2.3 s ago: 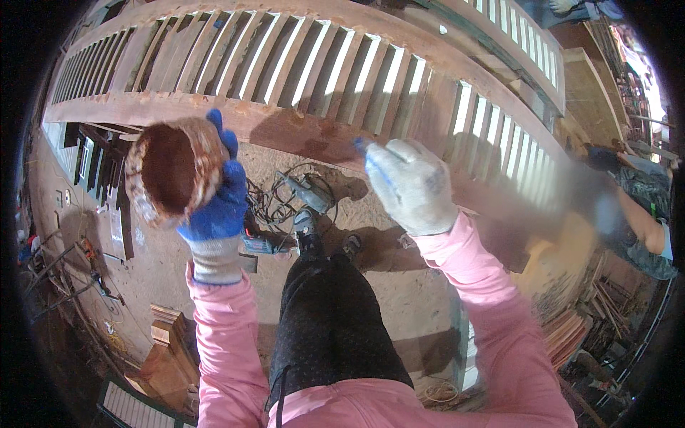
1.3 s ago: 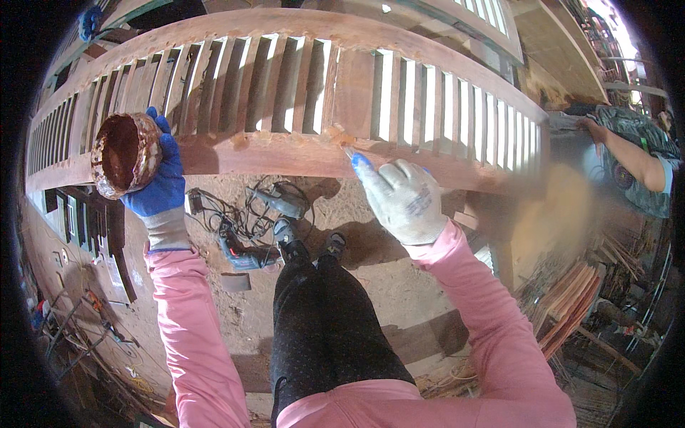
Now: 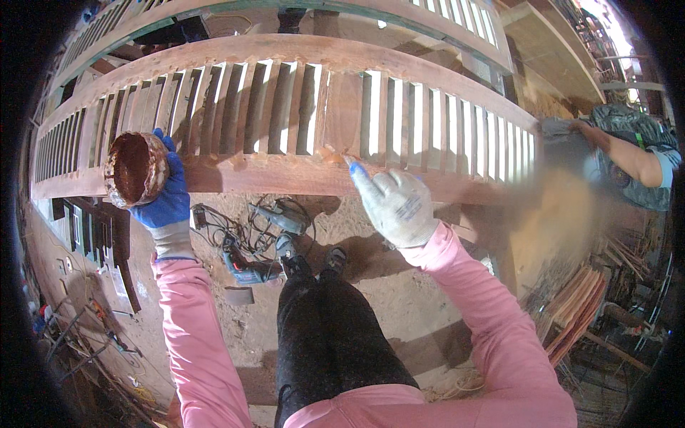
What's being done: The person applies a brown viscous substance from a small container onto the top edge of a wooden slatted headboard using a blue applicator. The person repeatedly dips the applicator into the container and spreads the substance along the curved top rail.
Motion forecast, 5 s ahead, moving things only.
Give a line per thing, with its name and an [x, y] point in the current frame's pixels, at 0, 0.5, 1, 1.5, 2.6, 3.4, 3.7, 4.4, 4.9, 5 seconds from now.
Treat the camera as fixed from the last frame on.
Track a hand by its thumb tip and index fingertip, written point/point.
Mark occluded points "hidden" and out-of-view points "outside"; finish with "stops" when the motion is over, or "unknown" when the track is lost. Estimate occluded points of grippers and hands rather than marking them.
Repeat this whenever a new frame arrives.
narrow putty knife applicator: [349, 160] [364, 165] [342, 180] [377, 162] [382, 185] [411, 172] [403, 176] [420, 173] [408, 171] [403, 172]
right hand: [370, 195]/[357, 170] [378, 193]/[368, 169] [369, 206]/[352, 183] [386, 196]/[378, 168] [400, 211]/[389, 181] [417, 205]/[415, 173] [412, 210]/[404, 182] [432, 180]/[428, 173] [417, 202]/[413, 173] [413, 207]/[406, 177]

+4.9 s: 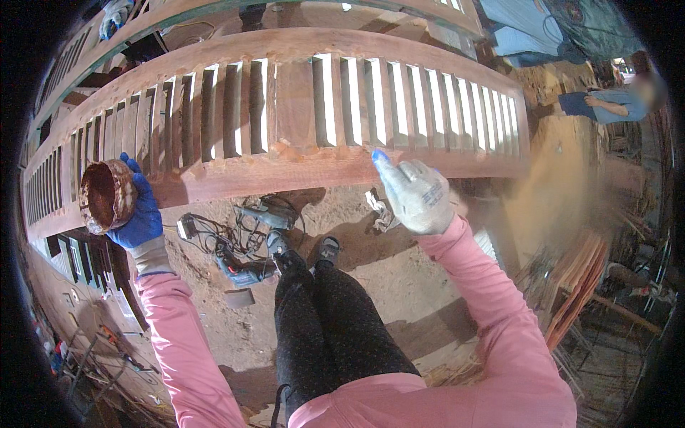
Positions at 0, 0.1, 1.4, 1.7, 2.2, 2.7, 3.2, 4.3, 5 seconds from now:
small round container of brown filler: [108, 196] [108, 196] [105, 196] [105, 197] [104, 199] [106, 196] [114, 203] [229, 173] [125, 177]
narrow putty knife applicator: [374, 152] [370, 153] [371, 150] [395, 155] [389, 164] [403, 143] [405, 154] [225, 165] [434, 156]
left hand: [94, 211]/[103, 167] [94, 210]/[103, 166] [93, 209]/[103, 166] [93, 210]/[103, 166] [92, 210]/[102, 167] [93, 207]/[103, 165] [104, 207]/[114, 169] [166, 175]/[207, 147] [110, 184]/[123, 148]
right hand: [389, 184]/[378, 153] [386, 189]/[373, 158] [393, 183]/[379, 153] [407, 184]/[399, 158] [410, 191]/[399, 164] [413, 181]/[406, 152] [412, 186]/[406, 155] [242, 154]/[247, 158] [449, 167]/[441, 158]

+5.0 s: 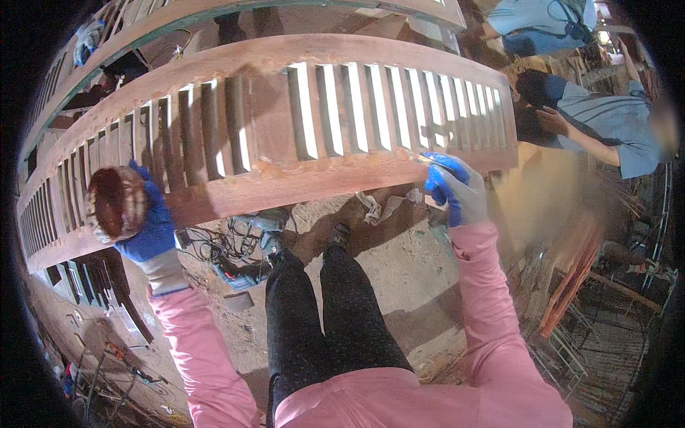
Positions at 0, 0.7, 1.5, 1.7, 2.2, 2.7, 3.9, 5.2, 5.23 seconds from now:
small round container of brown filler: [117, 204] [100, 215] [102, 215] [103, 215] [106, 215] [100, 214] stops
narrow putty knife applicator: [420, 158] [404, 154] [374, 170] [372, 156] [379, 167] [428, 147] [418, 156] [440, 150] [441, 148]
left hand: [103, 214]/[112, 175] [96, 212]/[94, 181] [94, 224]/[100, 178] [105, 211]/[100, 177] [97, 222]/[98, 181] [119, 184]/[98, 175] [120, 179]/[99, 172] [117, 181]/[96, 177] [115, 180]/[96, 177]
right hand: [435, 170]/[426, 160] [422, 178]/[413, 157] [395, 192]/[383, 167] [393, 186]/[380, 159] [396, 189]/[387, 162] [438, 173]/[435, 152] [433, 186]/[429, 161] [449, 182]/[444, 160] [449, 180]/[444, 159]

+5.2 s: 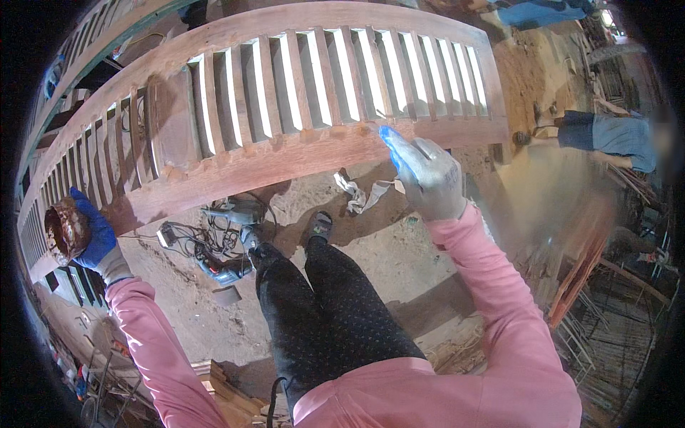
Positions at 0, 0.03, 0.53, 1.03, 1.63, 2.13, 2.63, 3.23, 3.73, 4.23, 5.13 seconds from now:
small round container of brown filler: [67, 230] [68, 230] [67, 230] [67, 231] [66, 230] [64, 232] [65, 233] [68, 228] [65, 231] [93, 201] [172, 174]
narrow putty knife applicator: [381, 121] [381, 118] [377, 131] [371, 146] [410, 121] [407, 130] [394, 135] [415, 117] [397, 135] [301, 118] [160, 180]
left hand: [78, 196]/[64, 195] [77, 196]/[64, 195] [77, 196]/[63, 194] [79, 195]/[64, 191] [77, 195]/[61, 195] [68, 205]/[61, 196] [72, 201]/[60, 197] [70, 204]/[58, 196] [76, 201]/[66, 193] [75, 224]/[82, 183] [133, 199]/[140, 151]
right hand: [399, 161]/[386, 133] [398, 158]/[385, 132] [406, 162]/[384, 134] [400, 169]/[386, 141] [420, 154]/[418, 127] [434, 134]/[423, 130] [416, 160]/[404, 129] [422, 157]/[412, 129] [418, 166]/[410, 142] [338, 129]/[317, 117] [168, 173]/[173, 163]

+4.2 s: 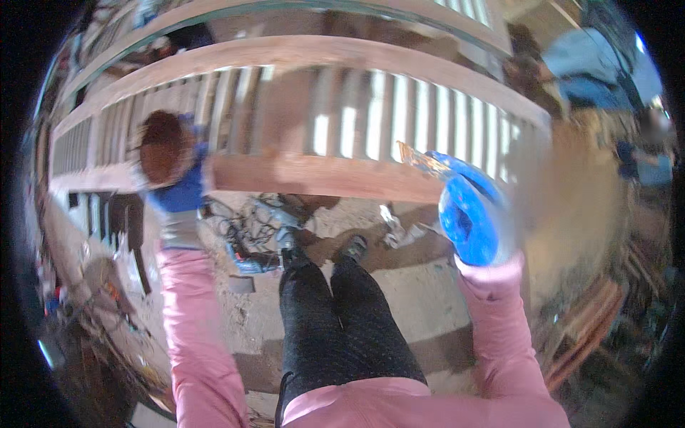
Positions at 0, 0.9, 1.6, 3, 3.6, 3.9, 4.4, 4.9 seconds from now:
small round container of brown filler: [165, 149] [272, 158] [306, 157] [180, 159] [185, 156] [185, 155] [180, 156] [177, 155]
narrow putty knife applicator: [420, 159] [282, 162] [416, 160] [476, 193] [494, 184] [498, 186] [491, 191] [500, 189]
left hand: [137, 162]/[158, 127] [228, 165]/[239, 125] [295, 176]/[252, 126] [173, 154]/[202, 118] [175, 152]/[210, 116] [176, 152]/[208, 117] [171, 155]/[201, 119] [171, 153]/[202, 119]
right hand: [448, 178]/[429, 162] [300, 159]/[298, 151] [465, 171]/[442, 162] [483, 221]/[488, 193] [497, 215]/[501, 191] [496, 222]/[502, 196] [495, 225]/[496, 204] [500, 219]/[502, 196]

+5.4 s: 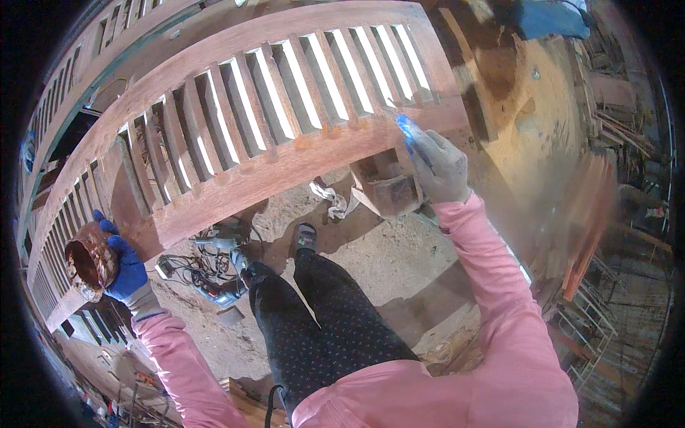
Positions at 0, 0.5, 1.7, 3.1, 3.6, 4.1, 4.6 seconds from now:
narrow putty knife applicator: [394, 109] [387, 123] [387, 127] [410, 121] [407, 111] [401, 124] [414, 125]
right hand: [409, 148]/[402, 123] [407, 158]/[397, 134] [402, 160]/[390, 131] [421, 153]/[416, 124] [424, 147]/[416, 119] [419, 154]/[413, 125] [424, 161]/[416, 133]

